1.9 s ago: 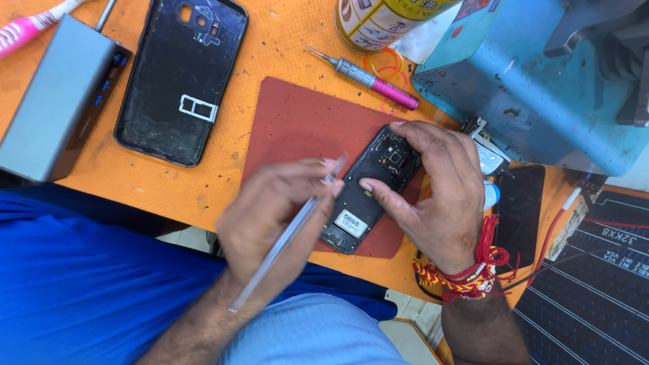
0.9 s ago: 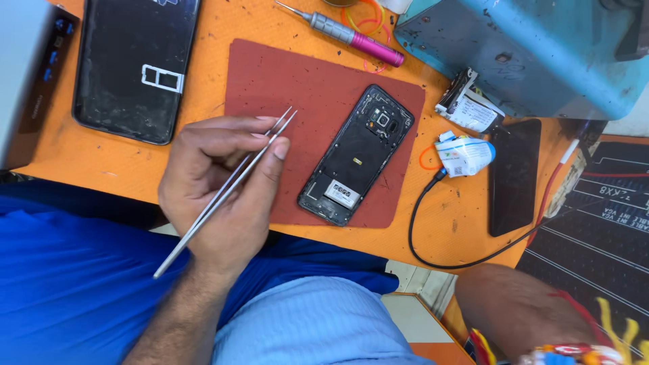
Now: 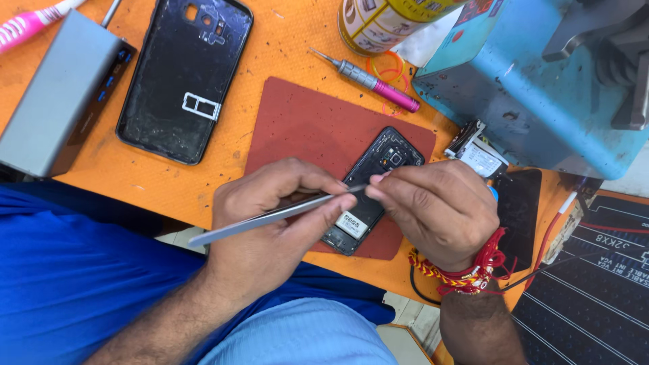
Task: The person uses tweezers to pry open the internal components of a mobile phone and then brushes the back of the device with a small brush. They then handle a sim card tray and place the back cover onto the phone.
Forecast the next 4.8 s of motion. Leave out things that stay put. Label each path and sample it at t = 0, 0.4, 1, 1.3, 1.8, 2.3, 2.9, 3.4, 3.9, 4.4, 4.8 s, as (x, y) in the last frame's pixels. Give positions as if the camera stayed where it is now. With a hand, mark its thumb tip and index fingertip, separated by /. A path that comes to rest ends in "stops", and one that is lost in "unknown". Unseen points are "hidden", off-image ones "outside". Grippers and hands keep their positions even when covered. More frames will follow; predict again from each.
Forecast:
metal tweezers: (276, 215) (292, 241) (312, 261) (316, 260) (317, 253) (299, 254) (279, 243) (278, 235) stops
left hand: (345, 205)/(332, 193) (334, 205)/(329, 194) (336, 218)/(340, 203) (341, 213)/(345, 199) (340, 211)/(344, 195) (337, 227)/(338, 207) (319, 216)/(318, 205) (326, 208)/(320, 201) stops
right hand: (370, 195)/(382, 182) (371, 183)/(404, 133) (369, 182)/(405, 123) stops

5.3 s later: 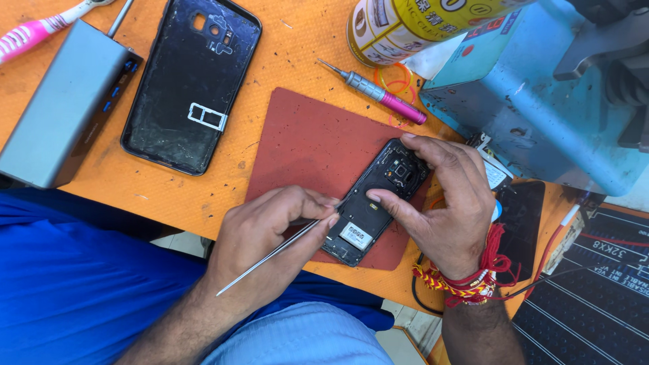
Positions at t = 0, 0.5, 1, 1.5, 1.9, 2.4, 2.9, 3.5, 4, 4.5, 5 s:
metal tweezers: (280, 248) (278, 251) (282, 246) (285, 245) (281, 247) (286, 248) (282, 248) (296, 246) (305, 238) (293, 232) (301, 232)
left hand: (332, 221)/(324, 220) (330, 223)/(320, 220) (332, 221)/(320, 219) (332, 219)/(325, 216) (331, 221)/(323, 216) (335, 220)/(323, 220) (332, 222)/(324, 217) (339, 216)/(332, 212) (344, 210)/(337, 204) (342, 209)/(333, 203) (348, 204)/(339, 200)

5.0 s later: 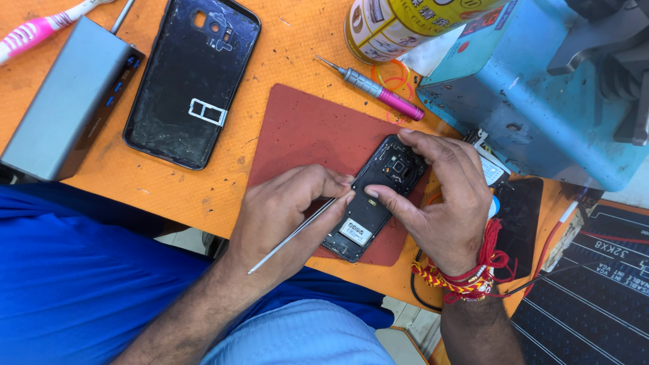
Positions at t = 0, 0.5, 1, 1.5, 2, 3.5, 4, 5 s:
metal tweezers: (301, 227) (299, 234) (303, 241) (301, 237) (306, 233) (294, 232) (299, 233) (316, 225)
left hand: (347, 199)/(338, 196) (344, 205)/(335, 203) (347, 210)/(337, 202) (342, 210)/(335, 203) (347, 206)/(341, 198) (345, 202)/(331, 200) (347, 203)/(332, 200) (357, 191)/(343, 187)

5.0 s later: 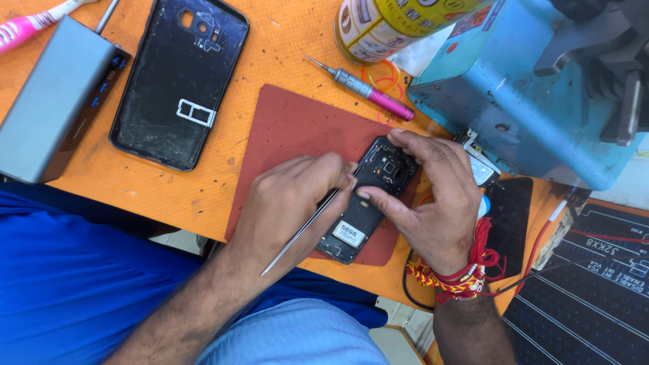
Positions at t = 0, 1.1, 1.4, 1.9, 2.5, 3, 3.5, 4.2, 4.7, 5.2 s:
metal tweezers: (308, 223) (319, 238) (309, 230) (298, 217) (309, 223) (301, 220) (302, 224) (299, 223) (307, 236) (305, 241)
left hand: (350, 189)/(335, 186) (357, 190)/(351, 185) (352, 188)/(346, 179) (351, 186)/(339, 181) (357, 186)/(341, 184) (350, 187)/(337, 184) (353, 188)/(338, 188) stops

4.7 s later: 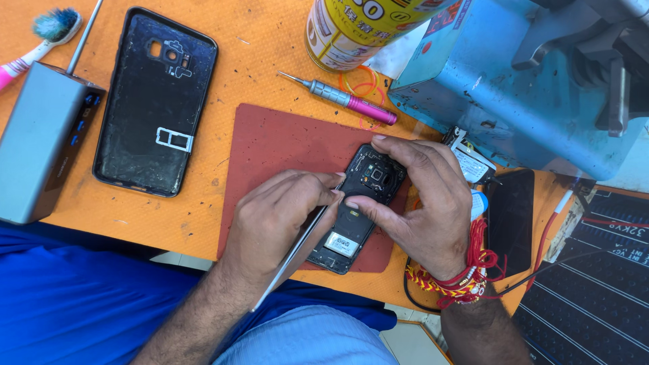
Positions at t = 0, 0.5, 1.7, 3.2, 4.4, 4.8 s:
metal tweezers: (298, 246) (300, 250) (305, 247) (294, 236) (296, 244) (259, 285)
left hand: (337, 200)/(323, 200) (340, 201)/(326, 199) (343, 198)/(332, 193) (343, 192)/(325, 188) (343, 193)/(326, 190) (315, 241)/(296, 234)
right hand: (349, 206)/(382, 144) (348, 206)/(380, 144) (348, 206)/(381, 145) (347, 208)/(379, 145) (347, 207)/(379, 142) (350, 207)/(361, 150)

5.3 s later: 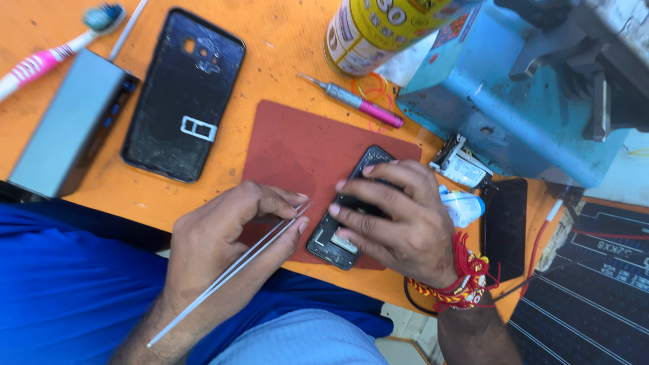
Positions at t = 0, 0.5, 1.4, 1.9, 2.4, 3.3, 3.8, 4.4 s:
metal tweezers: (229, 274) (234, 278) (324, 201) (309, 181) stops
pink and white toothbrush: (33, 67) (33, 67) (33, 67) (33, 67) (42, 60) (176, 221) (279, 286) (308, 248)
left hand: (298, 226)/(285, 214) (289, 221)/(278, 212) (321, 195)/(340, 174) (126, 80)/(135, 61) (33, 98)/(22, 81) (172, 243)/(178, 205) (276, 303)/(304, 261) (300, 272)/(325, 226)
right hand: (344, 230)/(337, 206) (323, 253)/(335, 214) (378, 257)/(389, 263) (370, 338)/(375, 342) (378, 338)/(382, 332) (393, 337)/(396, 327) (335, 254)/(352, 228) (335, 254)/(347, 233)

